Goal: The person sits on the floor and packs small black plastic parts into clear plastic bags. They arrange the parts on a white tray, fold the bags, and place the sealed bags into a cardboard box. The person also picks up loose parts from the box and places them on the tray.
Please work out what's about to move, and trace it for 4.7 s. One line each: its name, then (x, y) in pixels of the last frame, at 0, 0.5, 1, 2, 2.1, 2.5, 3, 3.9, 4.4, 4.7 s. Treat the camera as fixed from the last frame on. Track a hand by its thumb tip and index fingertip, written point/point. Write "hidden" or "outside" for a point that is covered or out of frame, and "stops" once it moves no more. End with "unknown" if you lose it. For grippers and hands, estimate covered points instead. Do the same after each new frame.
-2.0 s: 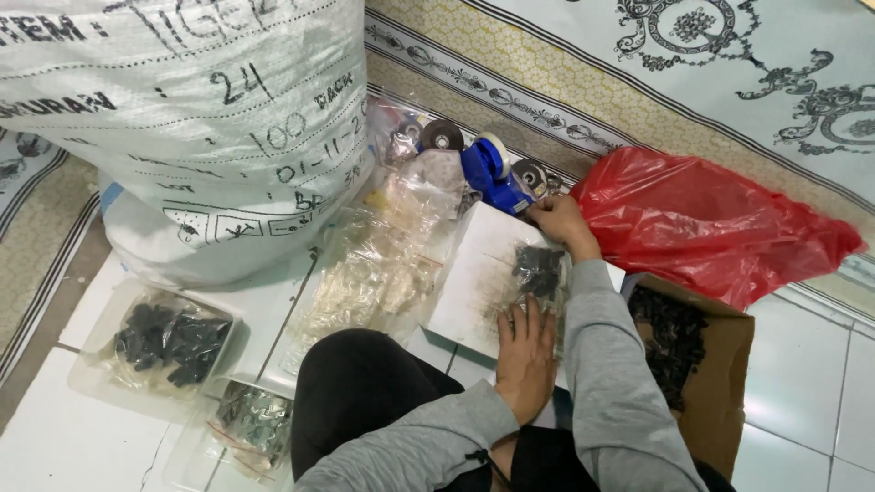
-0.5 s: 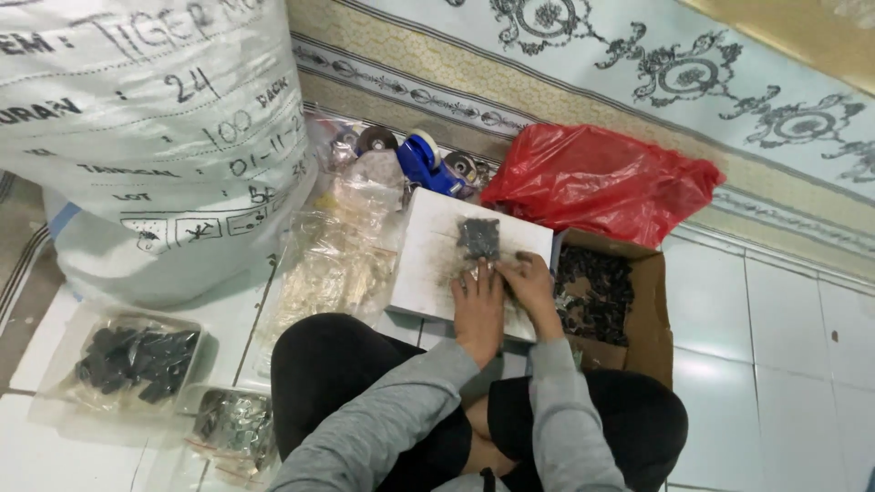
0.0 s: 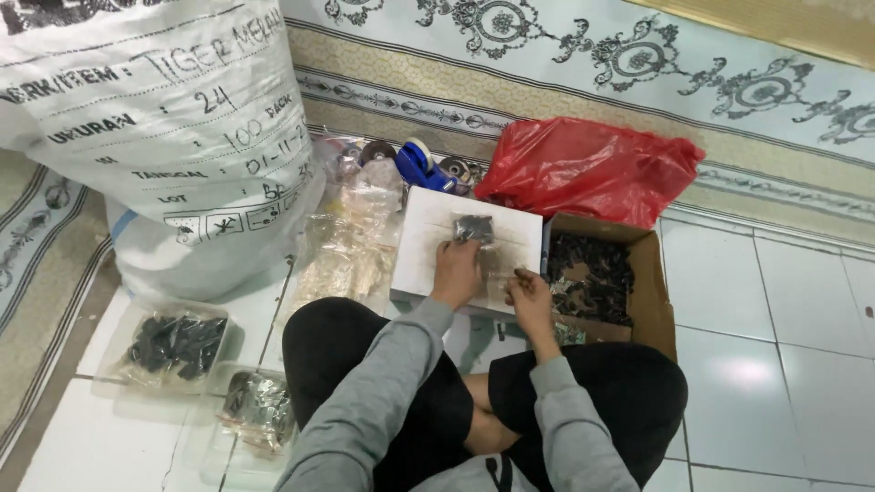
clear bag of black parts: (473, 231) (478, 266) (485, 260) (487, 261) (482, 263) (483, 266) (475, 263) (483, 266) (479, 270) (472, 283)
left hand: (476, 255)/(483, 250) (457, 240)/(451, 243) (475, 263)/(458, 252) (479, 262)/(449, 232) (457, 267)/(447, 228) (485, 284)/(478, 247) (476, 264)/(445, 235) (476, 267)/(465, 238) (472, 272)/(465, 256) (466, 277)/(444, 259)
right hand: (510, 281)/(516, 273) (499, 258)/(504, 248) (490, 253)/(500, 258) (493, 258)/(507, 248) (509, 266)/(527, 247) (488, 288)/(498, 255) (484, 271)/(489, 253) (492, 274)/(503, 248) (482, 284)/(498, 253) (487, 283)/(488, 267)

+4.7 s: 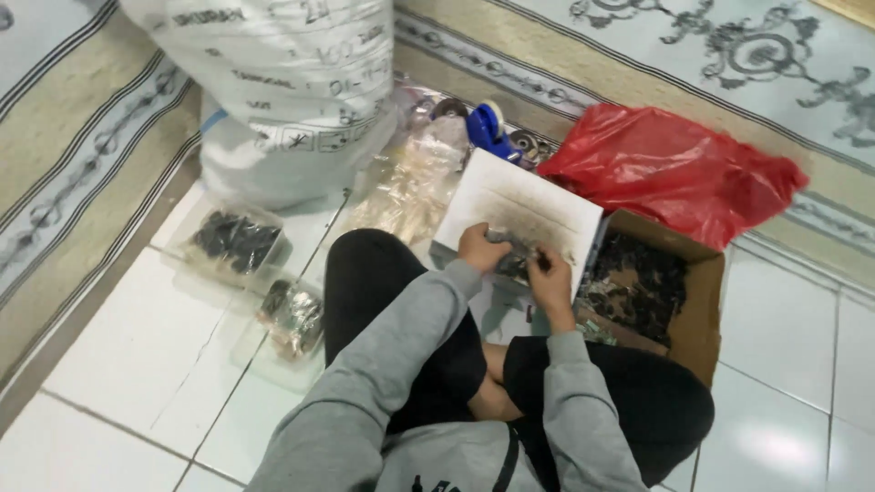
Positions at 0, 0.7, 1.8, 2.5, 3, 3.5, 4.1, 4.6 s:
clear bag of black parts: (515, 256) (342, 215) (226, 223) (213, 219) stops
left hand: (511, 247)/(494, 226) (302, 216)/(296, 210) (257, 237)/(219, 214) (399, 261)/(387, 243) (414, 268)/(403, 256) (508, 362)/(493, 345) (517, 346)/(517, 343) (552, 331)/(560, 328)
right hand: (530, 259)/(537, 244) (345, 208)/(344, 184) (292, 289)/(301, 268) (438, 371)/(475, 325) (452, 380)/(481, 349) (516, 374)/(520, 356) (628, 301)/(626, 304) (615, 299)/(607, 299)

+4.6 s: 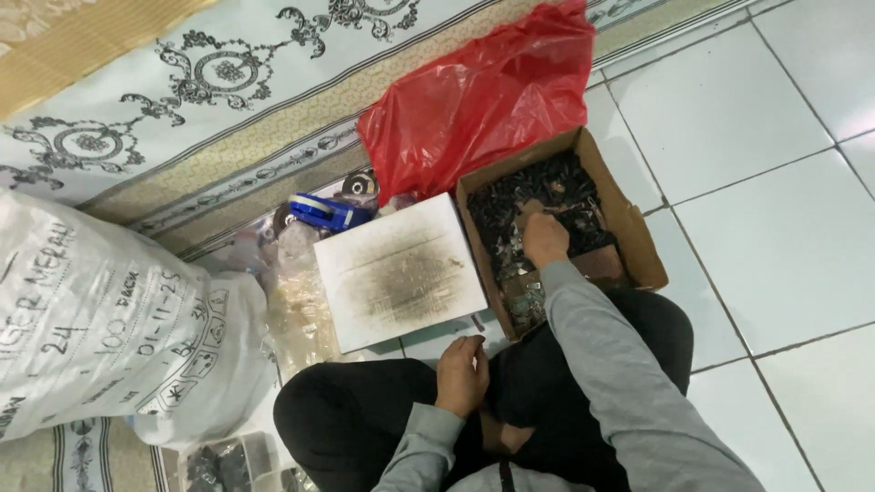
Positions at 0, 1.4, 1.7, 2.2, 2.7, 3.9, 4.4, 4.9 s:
small black plastic part: hidden hidden hidden hidden hidden (452, 303) (409, 357) (401, 379)
left hand: (479, 350)/(485, 340) (517, 240)/(513, 231) (515, 240)/(512, 233) (511, 236)/(508, 229) (509, 236)/(509, 228) (446, 303)/(453, 292) (406, 357)/(410, 346) (400, 371)/(408, 360)
right hand: (539, 237)/(533, 241) (556, 238)/(552, 245) (548, 241)/(543, 253) (544, 241)/(542, 253) (536, 239)/(533, 250) (460, 304)/(458, 308) (414, 357)/(413, 356) (399, 394)/(393, 389)

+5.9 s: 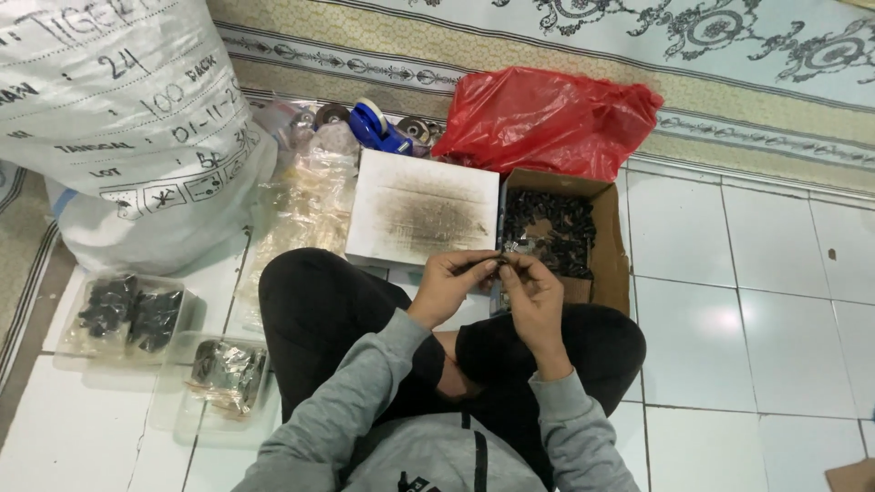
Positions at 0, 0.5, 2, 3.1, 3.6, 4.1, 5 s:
small black plastic part: (500, 258) (488, 221) (486, 190) stops
left hand: (493, 262)/(499, 253) (479, 219)/(483, 208) (471, 213)/(471, 206) (544, 251)/(543, 248) (559, 241)/(558, 238) (548, 242)/(544, 239) (473, 254)/(475, 252)
right hand: (505, 262)/(499, 264) (487, 220)/(488, 218) (555, 229)/(561, 222) (556, 242)/(553, 245) (555, 242)/(552, 244) (556, 248)/(553, 252) (527, 252)/(525, 255)

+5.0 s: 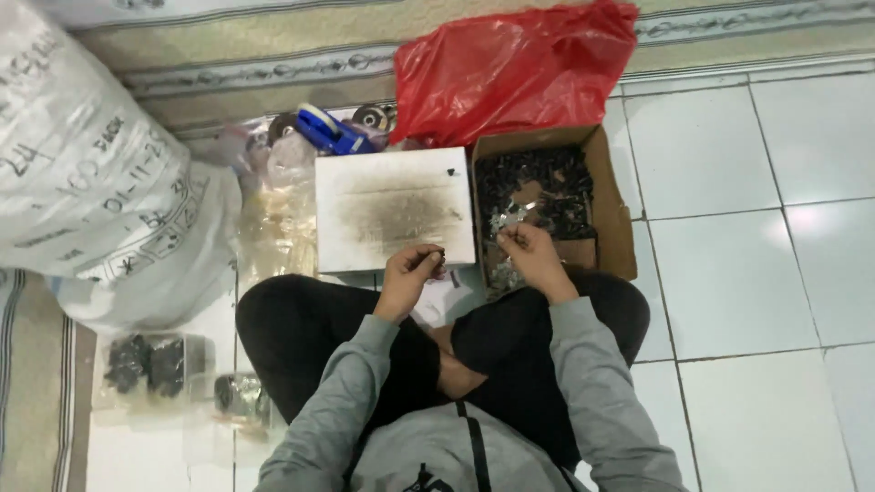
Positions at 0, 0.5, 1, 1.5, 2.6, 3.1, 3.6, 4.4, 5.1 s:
small black plastic part: (440, 254) (421, 279) (424, 284) (423, 283) (437, 169) stops
left hand: (437, 254)/(442, 250) (412, 281)/(416, 273) (416, 288)/(419, 280) (414, 284)/(418, 273) (425, 278)/(425, 272) (425, 279)/(425, 272) (493, 262)/(497, 252) (547, 176)/(559, 167) (539, 185)/(546, 176)
right hand: (500, 237)/(499, 239) (433, 278)/(430, 278) (427, 288)/(426, 288) (422, 285)/(424, 281) (438, 172)/(439, 167) (463, 163)/(464, 154) (568, 245)/(572, 240) (559, 201)/(558, 195) (559, 203)/(558, 199)

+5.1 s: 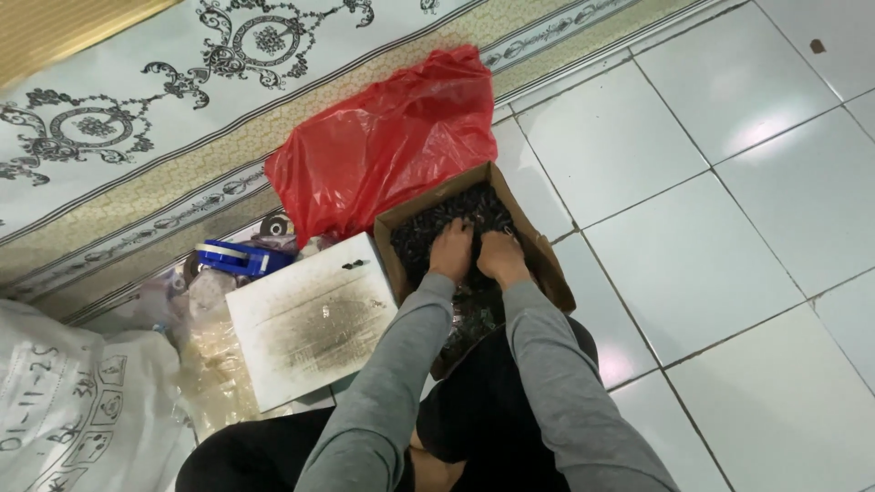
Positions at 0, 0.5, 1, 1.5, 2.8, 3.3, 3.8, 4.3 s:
small black plastic part: hidden hidden hidden hidden (354, 401) (319, 466) outside outside
left hand: (464, 241)/(468, 229) (464, 252)/(473, 234) (471, 262)/(472, 250) (460, 256)/(460, 253) (352, 411)/(353, 392) (321, 473)/(320, 449) outside outside
right hand: (488, 253)/(488, 247) (489, 251)/(487, 245) (478, 253)/(481, 246) (463, 254)/(475, 246) (401, 380)/(401, 376) (318, 469)/(319, 470) outside outside

